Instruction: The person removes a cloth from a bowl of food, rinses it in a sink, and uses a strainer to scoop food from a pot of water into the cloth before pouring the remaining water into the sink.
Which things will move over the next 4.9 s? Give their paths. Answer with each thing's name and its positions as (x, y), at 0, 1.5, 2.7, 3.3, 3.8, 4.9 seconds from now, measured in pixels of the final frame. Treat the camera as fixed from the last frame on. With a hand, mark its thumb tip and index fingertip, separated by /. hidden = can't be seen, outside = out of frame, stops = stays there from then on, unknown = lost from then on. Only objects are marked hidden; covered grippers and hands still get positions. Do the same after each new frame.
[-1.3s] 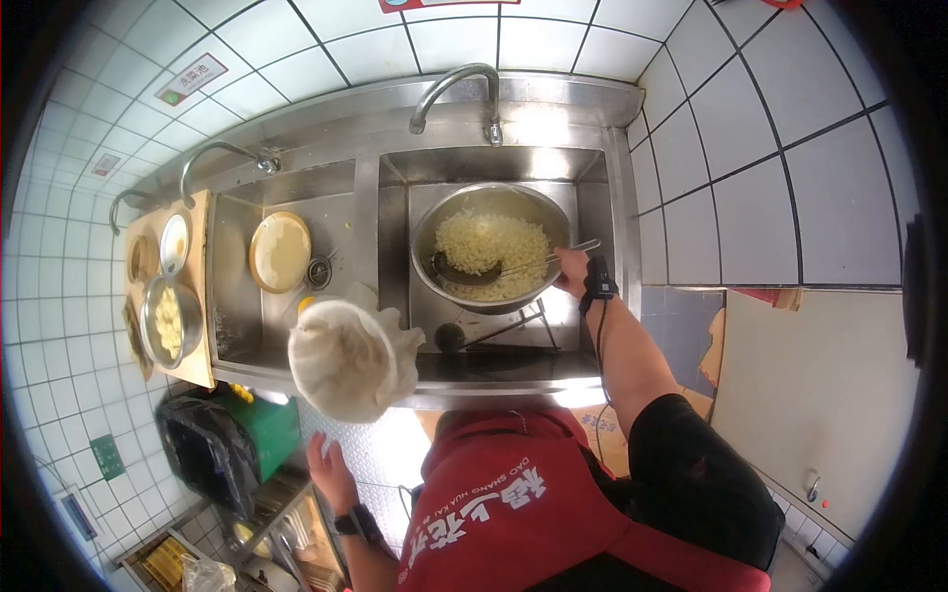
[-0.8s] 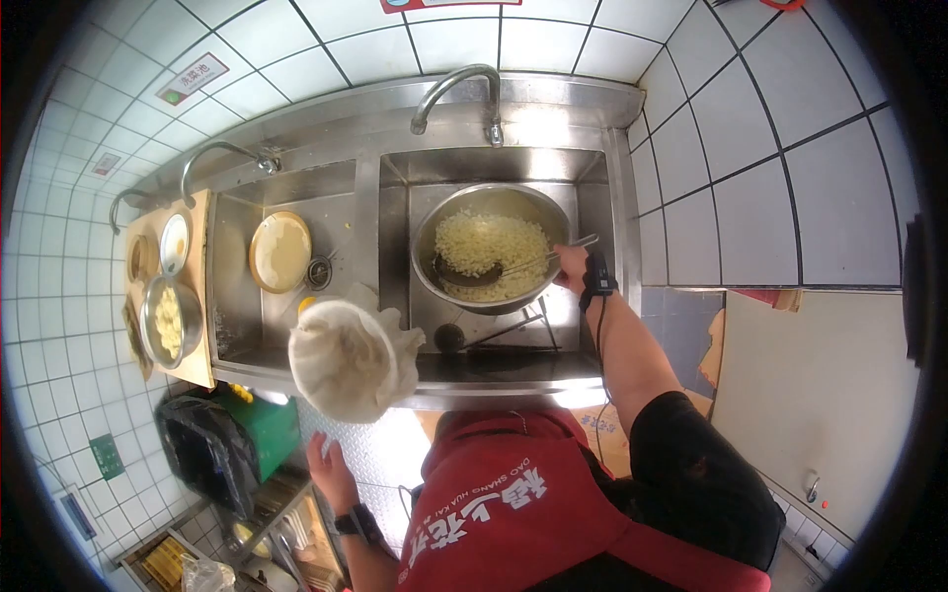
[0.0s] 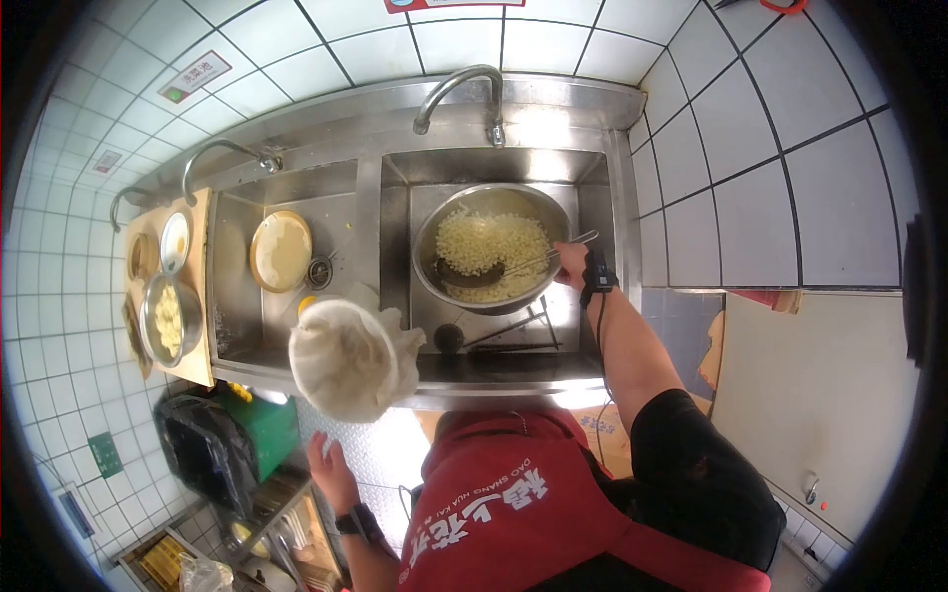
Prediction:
long-handled mesh strainer: (471, 265) (475, 297) (495, 312) (341, 351) (315, 376) (507, 260)
left hand: (335, 445)/(325, 434) (329, 415)/(315, 407) (321, 410)/(326, 402) stops
right hand: (556, 242)/(549, 249) (561, 319)/(575, 308) (545, 375)/(549, 382) (470, 453)/(467, 441) (439, 438)/(417, 416) (538, 318)/(540, 316)

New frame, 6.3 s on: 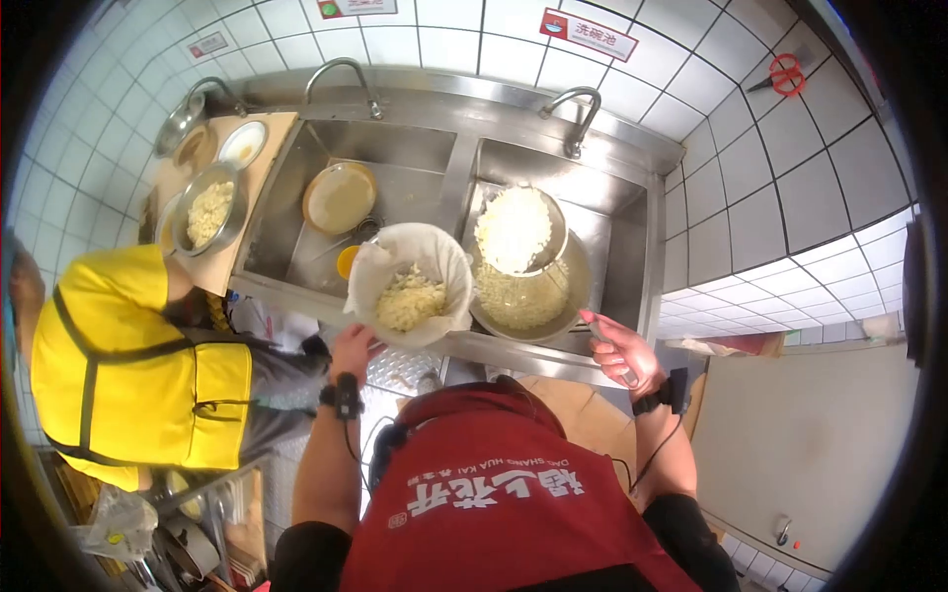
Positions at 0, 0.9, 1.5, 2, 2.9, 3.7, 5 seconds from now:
long-handled mesh strainer: (523, 231) (539, 226) (519, 276) (516, 267) (405, 282) (559, 250) (537, 246)
right hand: (605, 327)/(586, 316) (594, 316)/(594, 295) (550, 312)/(558, 322) (563, 308)/(575, 321) (507, 350)/(497, 322) (595, 316)/(595, 301) (603, 316)/(590, 312)

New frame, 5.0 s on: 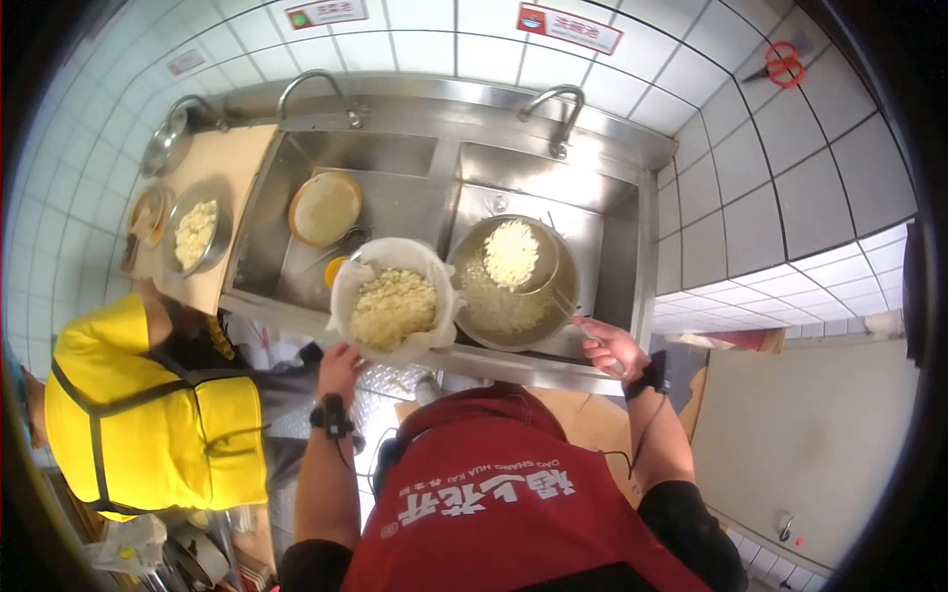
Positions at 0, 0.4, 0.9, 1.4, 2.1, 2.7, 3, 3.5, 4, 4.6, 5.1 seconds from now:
long-handled mesh strainer: (520, 256) (411, 262) (394, 287) (553, 270) (495, 269) (513, 248) (434, 252) (392, 301) (546, 269) (489, 289) (509, 268)
right hand: (590, 327)/(577, 322) (524, 341)/(514, 324) (508, 367)/(499, 336) (578, 321)/(578, 322) (533, 312)/(545, 322) (584, 330)/(568, 323) (540, 351)/(528, 332) (500, 375)/(492, 345) (569, 334)/(566, 330) (535, 331)/(531, 338) (570, 330)/(557, 329)

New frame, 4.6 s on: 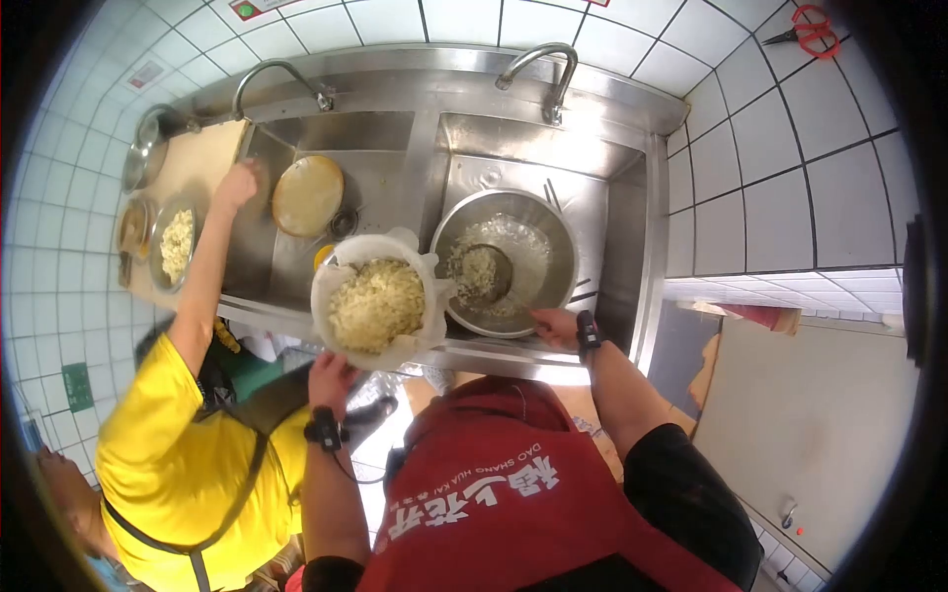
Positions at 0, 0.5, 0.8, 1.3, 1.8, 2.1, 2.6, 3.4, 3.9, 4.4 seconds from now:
long-handled mesh strainer: (481, 274) (497, 257) (463, 225) (358, 302) (521, 246) (537, 239) (479, 276) (403, 248) (359, 314) (522, 252)
right hand: (533, 317)/(529, 324) (567, 326)/(554, 323) (569, 343)/(552, 327) (483, 387)/(470, 356) (574, 317)/(572, 302) (560, 308)/(560, 304) (534, 313)/(532, 319) (525, 361)/(515, 338) (480, 397)/(469, 369) (568, 327)/(571, 310)

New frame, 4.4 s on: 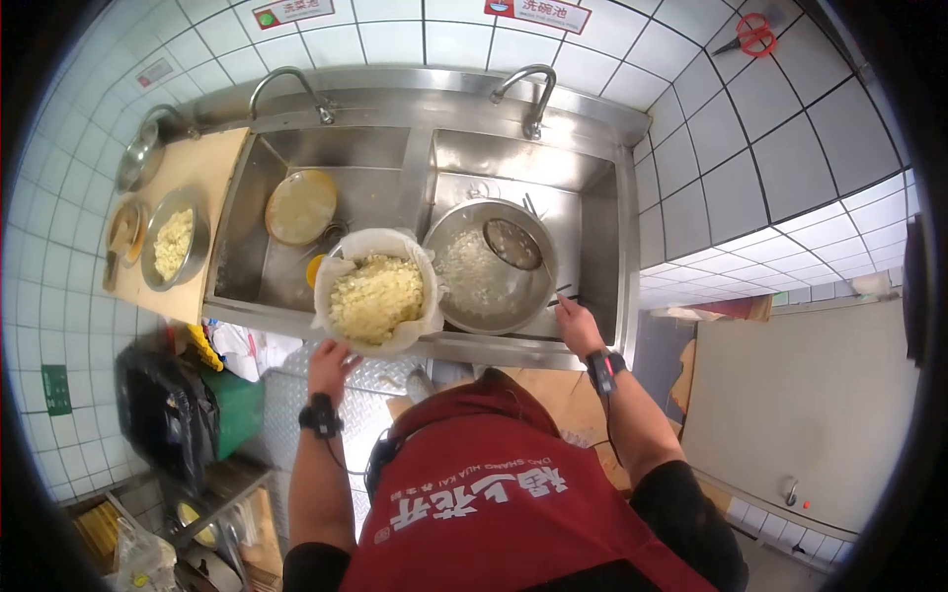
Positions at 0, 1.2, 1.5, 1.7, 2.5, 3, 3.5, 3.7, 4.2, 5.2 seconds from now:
long-handled mesh strainer: (512, 244) (486, 231) (450, 211) (379, 271) (384, 269) (509, 200) (545, 224) (551, 220) (551, 220) (608, 227)
left hand: (347, 344)/(352, 337) (344, 341)/(348, 336) (342, 342)/(348, 340) (342, 341)/(348, 340) (342, 345)/(349, 340) (342, 347)/(348, 342) (354, 344)/(353, 338) (355, 350)/(354, 345) (348, 355)/(354, 354) (455, 314)/(449, 305)
right hand: (558, 308)/(559, 296) (537, 292)/(525, 296) (539, 318)/(525, 306) (488, 362)/(487, 328) (480, 360)/(472, 334) (570, 312)/(570, 288) (592, 292)/(585, 286) (599, 288)/(590, 282) (596, 284)/(587, 282) (651, 317)/(641, 305)

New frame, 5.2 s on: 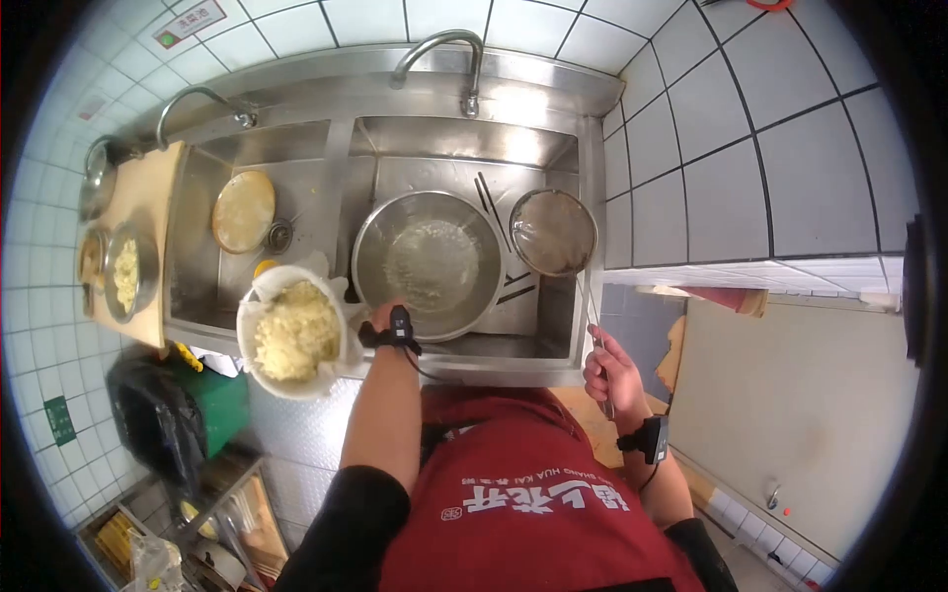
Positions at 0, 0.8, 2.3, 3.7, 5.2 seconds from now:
long-handled mesh strainer: (552, 232) (568, 209) (543, 252) (545, 274) (540, 278)
large stainless steel basin: (428, 266) (447, 235) (436, 266) (446, 268) (466, 245)
left hand: (400, 315)/(393, 306) (417, 285)/(419, 283) (345, 302)/(348, 290) (355, 280)/(350, 257) (390, 217)/(389, 196)
right hand: (600, 350)/(592, 330) (612, 322)/(604, 304) (562, 351)/(551, 331) (564, 367)/(552, 348) (561, 372)/(549, 350)

